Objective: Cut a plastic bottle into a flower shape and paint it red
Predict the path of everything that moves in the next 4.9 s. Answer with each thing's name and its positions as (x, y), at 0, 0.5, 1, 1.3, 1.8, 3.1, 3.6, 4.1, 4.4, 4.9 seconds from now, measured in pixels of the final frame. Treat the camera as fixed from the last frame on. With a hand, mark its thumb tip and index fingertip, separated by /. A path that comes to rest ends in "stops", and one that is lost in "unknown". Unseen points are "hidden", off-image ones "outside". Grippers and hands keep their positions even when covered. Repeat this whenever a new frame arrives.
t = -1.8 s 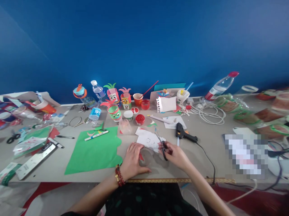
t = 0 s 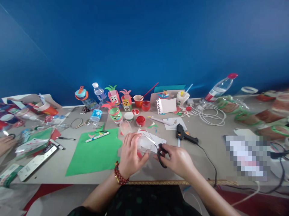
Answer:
black-handled scissors: (158, 148) (158, 147) (157, 149) (154, 149) (157, 146) (156, 130) (163, 114) (166, 121) (154, 139) (155, 142)
clear cut plastic bottle piece: (143, 145) (142, 146) (137, 149) (134, 150) (137, 145) (147, 139) (158, 120) stops
pinkish translucent plastic bottle piece: (126, 128) (126, 128) (126, 128) (126, 128) (126, 128) (126, 128) (126, 128) (126, 129) (128, 133) (133, 134)
left hand: (147, 151)/(142, 136) (146, 152)/(141, 137) (140, 154)/(137, 139) (136, 156)/(134, 140) (140, 152)/(139, 138) (150, 150)/(144, 133) (127, 140)/(125, 136) (128, 132)/(123, 126) (133, 137)/(127, 128) (140, 139)/(133, 127)
right hand: (156, 155)/(163, 155) (157, 154)/(164, 156) (156, 154)/(164, 154) (155, 154)/(161, 152) (159, 148)/(163, 147) (158, 133)/(158, 135) (165, 117)/(167, 118) (164, 124)/(167, 127) (151, 142)/(155, 145) (151, 145)/(155, 148)

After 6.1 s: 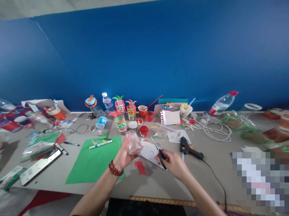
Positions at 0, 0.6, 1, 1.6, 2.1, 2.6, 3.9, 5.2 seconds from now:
black-handled scissors: (159, 152) (168, 146) (167, 129) (181, 135) (173, 142) (156, 152) (164, 146) (165, 144)
clear cut plastic bottle piece: (161, 132) (161, 132) (161, 132) (161, 132) (161, 132) (146, 137) (144, 152) (146, 140)
pinkish translucent plastic bottle piece: (133, 143) (133, 142) (133, 141) (152, 119) (153, 121) stops
left hand: (131, 136)/(139, 140) (136, 146)/(131, 135) (136, 146)/(131, 135) (153, 125)/(150, 117) (155, 125)/(152, 118) (145, 132)/(145, 135) (142, 158)/(148, 153) (146, 143)/(147, 135)
right hand: (157, 156)/(162, 163) (166, 150)/(168, 146) (165, 132)/(169, 127) (177, 138)/(177, 137) (169, 144)/(168, 145) (158, 154)/(152, 163) (168, 144)/(172, 144) (151, 144)/(150, 135)

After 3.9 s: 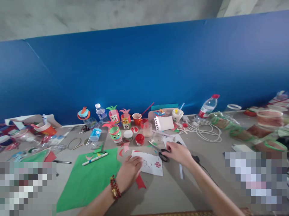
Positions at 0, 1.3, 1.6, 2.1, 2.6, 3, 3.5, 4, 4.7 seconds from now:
clear cut plastic bottle piece: (141, 162) (142, 148) (141, 149) (139, 151) (139, 149) (141, 149) (140, 149) (142, 156) (142, 155)
left hand: (139, 169)/(145, 163) (142, 152)/(142, 144) (138, 151)/(141, 144) (136, 149)/(141, 145) (137, 151)/(140, 145) (140, 152)/(141, 143) (140, 150)/(141, 144) (136, 149)/(144, 151) (139, 154)/(144, 148)
right hand: (164, 150)/(168, 149) (146, 153)/(146, 143) (145, 154)/(144, 144) (144, 152)/(143, 145) (143, 153)/(142, 146) (144, 154)/(142, 145) (142, 155)/(141, 141) (149, 112)/(150, 111) (137, 112)/(138, 110)

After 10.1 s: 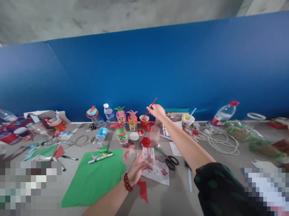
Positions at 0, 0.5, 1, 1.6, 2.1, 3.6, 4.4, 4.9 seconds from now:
clear cut plastic bottle piece: (148, 157) (148, 157) (149, 156) (149, 156) (153, 165) stops
red paintbrush: (151, 107) (150, 107) (152, 110) (164, 113) (169, 138) (167, 151) (163, 148) (165, 147)
left hand: (148, 161)/(149, 150) (148, 161)/(148, 149) (149, 161)/(150, 151) (148, 160)/(150, 151) (154, 173)/(154, 161) (149, 171)/(151, 161) stops
right hand: (147, 109)/(149, 109) (147, 107)/(149, 111) (149, 108)/(151, 112) (163, 108)/(161, 113) (165, 137)/(162, 138) (158, 148)/(153, 147) stops

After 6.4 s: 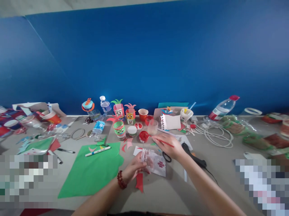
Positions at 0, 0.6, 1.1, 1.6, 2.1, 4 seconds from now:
red paintbrush: (161, 141) (163, 132) (159, 128) (158, 132) (158, 137) (160, 136)
right hand: (156, 140)/(153, 140) (157, 132)/(154, 136) (156, 127)/(156, 133) (153, 133)/(152, 137) (154, 135)/(154, 140) (157, 135)/(154, 139)

